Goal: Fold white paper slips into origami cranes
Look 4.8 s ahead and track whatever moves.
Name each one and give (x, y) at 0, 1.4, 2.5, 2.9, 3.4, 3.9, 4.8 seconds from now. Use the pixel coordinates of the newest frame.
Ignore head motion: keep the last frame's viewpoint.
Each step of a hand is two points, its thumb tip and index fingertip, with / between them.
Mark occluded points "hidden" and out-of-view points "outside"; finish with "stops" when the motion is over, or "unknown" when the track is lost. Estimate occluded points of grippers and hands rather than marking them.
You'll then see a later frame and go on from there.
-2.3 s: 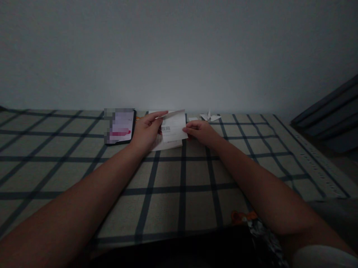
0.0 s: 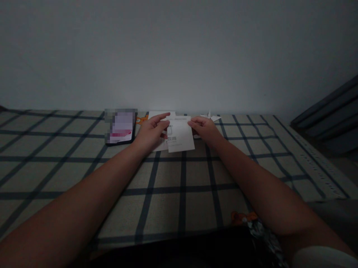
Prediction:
white printed paper slip: (180, 134) (179, 129) (180, 124) (181, 120) (181, 115) (183, 114) (177, 126)
left hand: (170, 122)/(172, 116) (169, 125)/(171, 125) (169, 128)/(173, 125) (171, 130)/(175, 128) (171, 130)/(176, 124) (171, 129)/(177, 125) (170, 122)/(170, 128)

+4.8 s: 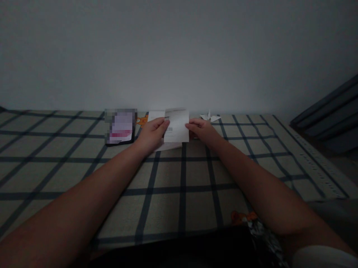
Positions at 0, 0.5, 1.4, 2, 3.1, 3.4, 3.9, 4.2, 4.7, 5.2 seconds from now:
white printed paper slip: (177, 126) (179, 133) (180, 133) (173, 123) (181, 118) (181, 127) (183, 128) (174, 124) (175, 118) (170, 118)
left hand: (170, 122)/(170, 128) (173, 125)/(175, 126) (175, 126)/(175, 126) (169, 120)/(168, 121) (167, 117)/(170, 109) (185, 147)/(184, 115) (187, 142)/(187, 121) (168, 126)/(167, 118) (163, 117)/(163, 110) (160, 117)/(160, 112)
right hand: (185, 126)/(184, 129) (185, 125)/(186, 129) (186, 124)/(187, 126) (181, 136)/(179, 130) (186, 121)/(193, 128) (180, 129)/(188, 134) (188, 120)/(189, 136) (189, 117)/(192, 128) (193, 114)/(197, 126) (188, 129)/(180, 118)

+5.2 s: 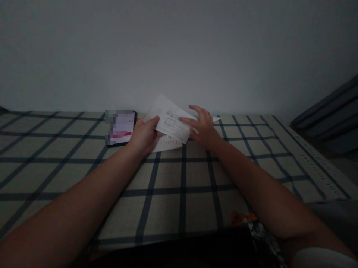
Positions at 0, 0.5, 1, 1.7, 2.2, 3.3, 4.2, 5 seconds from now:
left hand: (160, 118)/(161, 113) (153, 117)/(158, 112) (163, 118)/(168, 113) (178, 127)/(175, 121) (175, 126)/(173, 120) (170, 120)/(166, 124) (176, 127)/(174, 119) (175, 127)/(174, 120)
right hand: (188, 130)/(180, 119) (184, 140)/(176, 132) (184, 128)/(183, 129) (188, 121)/(190, 114) (188, 122)/(188, 124) (189, 120)/(190, 124) (184, 125)/(188, 129) (185, 125)/(188, 132)

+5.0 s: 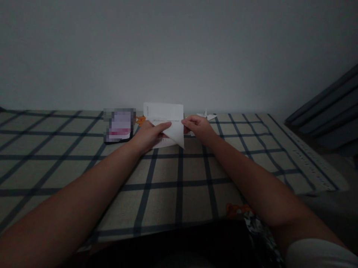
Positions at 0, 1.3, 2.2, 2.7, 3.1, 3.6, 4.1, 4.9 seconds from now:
white printed paper slip: (168, 120) (171, 118) (168, 120) (168, 120) (168, 119) (168, 119) (170, 116) (174, 111)
left hand: (172, 124)/(171, 117) (157, 110)/(160, 117) (172, 124)/(171, 121) (172, 123)/(170, 121) (172, 123)/(171, 121) (172, 123)/(171, 121) (174, 123)/(171, 126) (181, 132)/(180, 136)

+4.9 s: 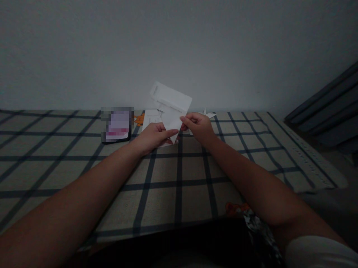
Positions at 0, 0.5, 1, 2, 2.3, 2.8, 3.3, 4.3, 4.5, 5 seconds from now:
white printed paper slip: (172, 109) (175, 107) (178, 104) (179, 102) (179, 104) (173, 111) (173, 111) (179, 104) (180, 104) (184, 103)
left hand: (180, 131)/(179, 135) (181, 135)/(177, 137) (182, 135)/(177, 138) (181, 130)/(177, 138) (178, 131)/(175, 136) (177, 126)/(176, 129) (178, 126)/(178, 128) (181, 135)/(176, 138) (181, 134)/(178, 138) (182, 139)/(180, 135)
right hand: (180, 118)/(183, 123) (182, 115)/(184, 121) (185, 112)/(188, 119) (185, 111)/(188, 119) (185, 111)/(187, 118) (181, 117)/(182, 125) (180, 118)/(182, 124) (185, 112)/(188, 120) (187, 110)/(189, 119) (192, 107)/(193, 116)

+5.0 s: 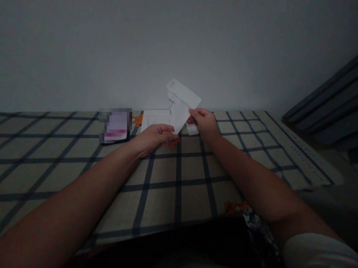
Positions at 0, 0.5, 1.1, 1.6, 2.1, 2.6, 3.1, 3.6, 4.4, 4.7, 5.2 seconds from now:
white printed paper slip: (182, 103) (166, 117) (165, 118) (166, 117) (166, 118) (168, 119) (169, 119) (170, 117) stops
left hand: (181, 139)/(179, 135) (171, 121)/(171, 121) (171, 123)/(168, 121) (172, 123)/(169, 122) (172, 124)/(167, 123) (165, 116)/(165, 124) (157, 113)/(154, 117) (147, 108)/(148, 112) (169, 121)/(166, 125) (171, 123)/(168, 128) (172, 124)/(165, 130)
right hand: (190, 107)/(191, 116) (177, 121)/(180, 128) (178, 122)/(179, 127) (178, 122)/(179, 127) (177, 121)/(180, 129) (178, 121)/(181, 127) (178, 122)/(181, 128) (180, 120)/(183, 126) (180, 119)/(183, 126) (181, 117)/(183, 125) (182, 113)/(181, 120)

